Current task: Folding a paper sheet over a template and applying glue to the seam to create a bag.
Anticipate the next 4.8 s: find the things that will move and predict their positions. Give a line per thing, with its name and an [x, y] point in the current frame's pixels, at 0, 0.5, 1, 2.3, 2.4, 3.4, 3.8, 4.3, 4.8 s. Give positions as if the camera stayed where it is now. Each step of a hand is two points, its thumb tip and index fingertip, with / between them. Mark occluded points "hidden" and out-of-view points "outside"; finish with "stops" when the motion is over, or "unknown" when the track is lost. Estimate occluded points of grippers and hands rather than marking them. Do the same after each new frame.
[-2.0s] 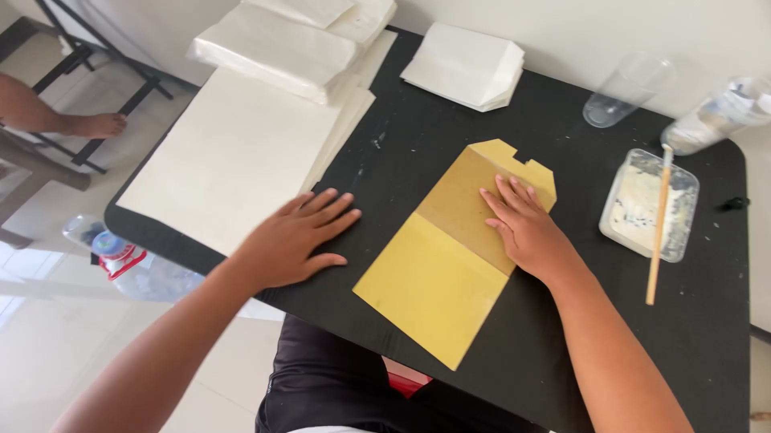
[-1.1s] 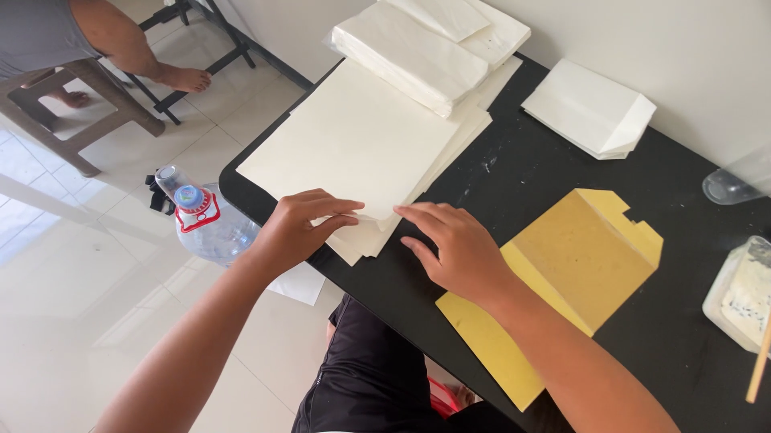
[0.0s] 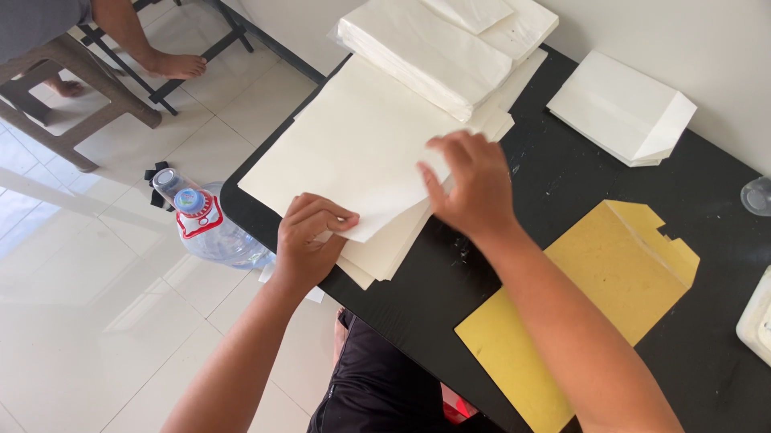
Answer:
yellow cardboard template: [587, 298] [587, 298] [587, 298] [587, 298] [587, 298] [587, 298] [584, 314] [558, 298] [577, 244]
white paper sheet: [361, 150] [355, 150] [347, 155] [612, 264] [624, 265] outside outside outside outside
left hand: [358, 220]/[352, 228] [356, 226]/[366, 229] [315, 244]/[306, 247] [473, 133]/[462, 128] [508, 134]/[498, 130] [611, 181]/[629, 187] [617, 250]/[645, 213] [611, 205]/[617, 209] [583, 101]/[586, 98]
right hand: [421, 165]/[427, 145] [459, 107]/[467, 82] [434, 160]/[422, 102] outside outside outside outside outside outside

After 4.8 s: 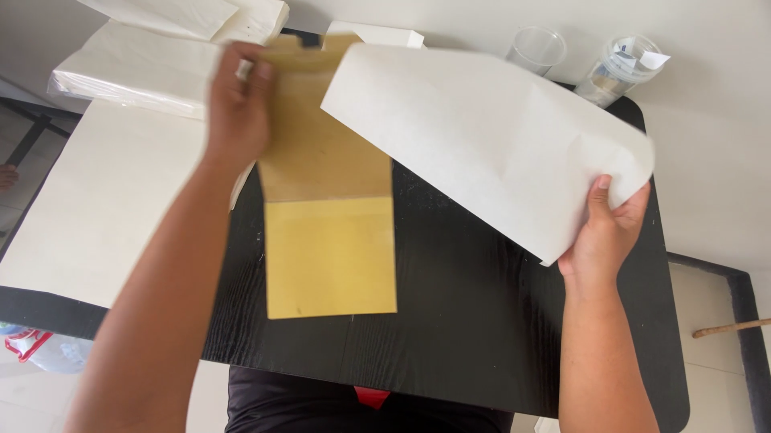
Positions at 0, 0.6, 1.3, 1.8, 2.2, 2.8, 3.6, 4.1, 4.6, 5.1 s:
yellow cardboard template: [328, 192] [237, 226] [376, 254] [391, 245] [393, 247] [399, 249] [400, 249] [405, 252] stops
white paper sheet: [494, 138] [398, 176] [462, 209] [474, 201] [472, 194] [480, 175] [476, 184] [477, 196] stops
left hand: [263, 67]/[266, 64] [167, 33]/[175, 23] [375, 142]/[381, 142] [384, 144]/[386, 147] [385, 148]/[386, 148] [387, 147]/[389, 148] [386, 149]/[383, 152] [388, 149]/[387, 153] stops
right hand: [604, 171]/[625, 152] [519, 187]/[537, 164] [470, 217]/[516, 185] [465, 221]/[502, 192] [467, 210]/[490, 181] [459, 217]/[469, 185] [471, 212]/[475, 185] stops

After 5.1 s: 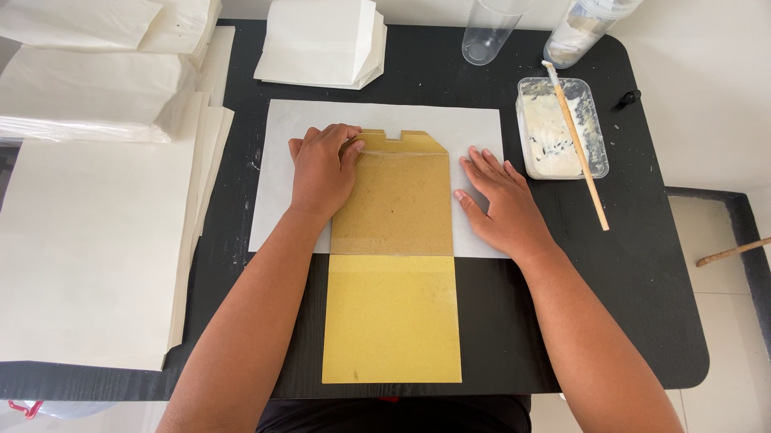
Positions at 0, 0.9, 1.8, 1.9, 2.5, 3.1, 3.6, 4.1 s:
white paper sheet: [458, 176] [458, 176] [458, 176] [458, 176] [458, 176] [468, 180] [464, 176] [300, 178]
left hand: [360, 141]/[359, 145] [359, 140]/[358, 144] [359, 142]/[359, 145] [360, 143]/[359, 146] [423, 202]/[413, 153] [418, 202]/[412, 153] stops
right hand: [457, 194]/[460, 161] [456, 195]/[459, 161] [456, 194]/[458, 161] [456, 194]/[458, 161] [462, 188]/[485, 149] [500, 161]/[505, 155] [490, 186]/[498, 190] [454, 186]/[459, 201]

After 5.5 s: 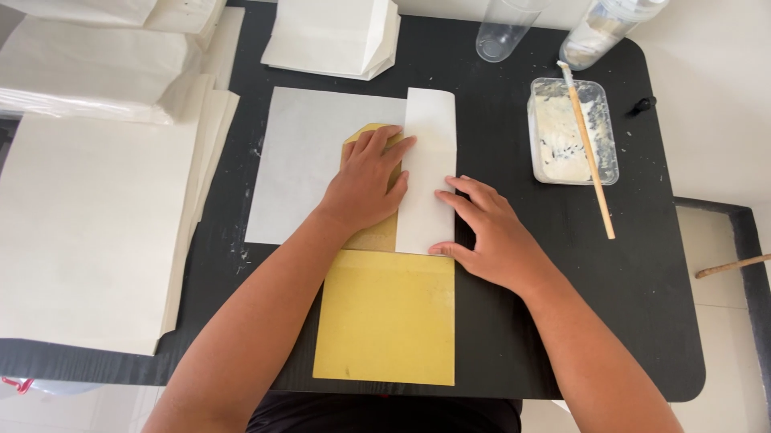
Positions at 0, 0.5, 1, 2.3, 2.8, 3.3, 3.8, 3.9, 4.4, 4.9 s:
yellow cardboard template: [388, 256] [389, 258] [395, 259] [383, 272] [383, 272] [404, 272] [421, 260] stops
white paper sheet: [422, 174] [429, 191] [421, 192] [419, 170] [418, 172] [430, 164] [438, 167] stops
left hand: [404, 176]/[411, 143] [413, 180]/[443, 159] [474, 146]/[467, 102] [408, 253]/[419, 204] [406, 251]/[417, 200] [419, 261]/[423, 195] [420, 224]/[410, 180] [393, 199]/[382, 160] [351, 172]/[322, 132] [352, 171]/[315, 128]
right hand: [434, 249]/[437, 196] [426, 249]/[435, 193] [430, 249]/[437, 195] [424, 218]/[437, 169] [429, 143]/[445, 103] [431, 168]/[457, 128] [428, 176]/[448, 141] stops

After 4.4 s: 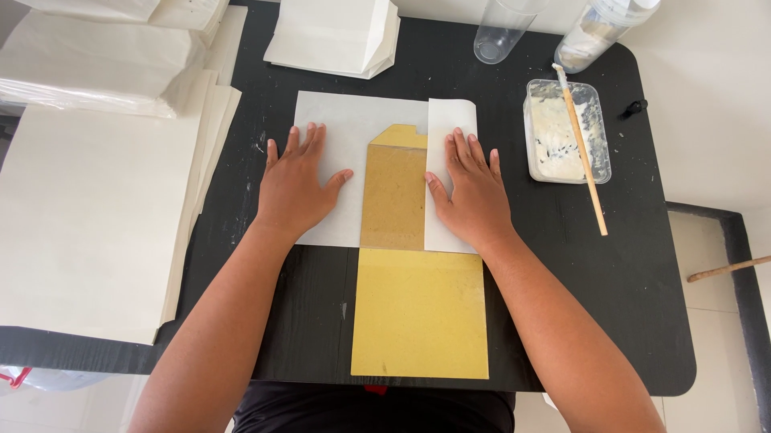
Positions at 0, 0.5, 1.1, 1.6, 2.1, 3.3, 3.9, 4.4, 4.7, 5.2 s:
white paper sheet: [434, 166] [434, 162] [354, 156] [350, 169] [355, 170] [425, 155] [427, 185] [417, 180] stops
left hand: [350, 170]/[322, 131] [351, 169]/[315, 127] [341, 162]/[320, 109] [313, 167]/[305, 162] [310, 156]/[314, 165] [428, 209]/[432, 193] [432, 172]/[445, 135] [440, 145]/[434, 101] [418, 124]/[413, 91] [414, 254]/[417, 206]
right hand: [428, 173]/[448, 141] [426, 175]/[447, 143] [426, 174]/[446, 142] [428, 175]/[446, 143] [428, 177]/[447, 144] [446, 173]/[449, 142] [438, 177]/[453, 142] [431, 181]/[438, 141] stops

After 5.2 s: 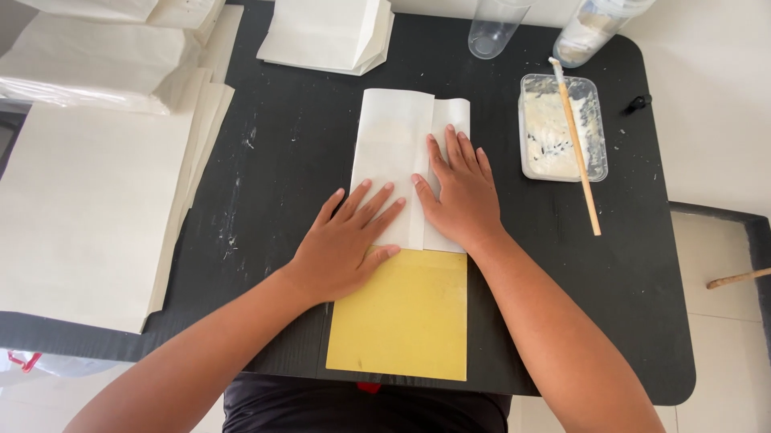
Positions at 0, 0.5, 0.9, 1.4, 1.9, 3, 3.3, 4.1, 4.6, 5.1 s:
yellow cardboard template: [401, 303] [401, 303] [401, 303] [401, 303] [401, 303] [401, 303] [401, 303] [401, 303] [411, 302] [420, 295]
white paper sheet: [404, 168] [406, 172] [407, 173] [411, 168] [410, 177] [415, 180] [415, 181] [420, 185] [422, 182] [429, 166]
left hand: [397, 249]/[403, 201] [407, 147]/[393, 95] [405, 162]/[395, 111] [407, 219]/[417, 174] [436, 141]/[440, 114] [440, 141]/[441, 109] [445, 137]/[446, 106] [453, 130]/[448, 98] [453, 126]/[445, 93] [429, 96]/[426, 115]
right hand: [414, 177]/[429, 141] [415, 175]/[431, 141] [416, 176]/[432, 140] [419, 175]/[430, 141] [411, 181]/[437, 142] [444, 161]/[458, 131] [449, 161]/[460, 133] [459, 163]/[472, 139] [471, 155]/[479, 153] [484, 163]/[492, 150]

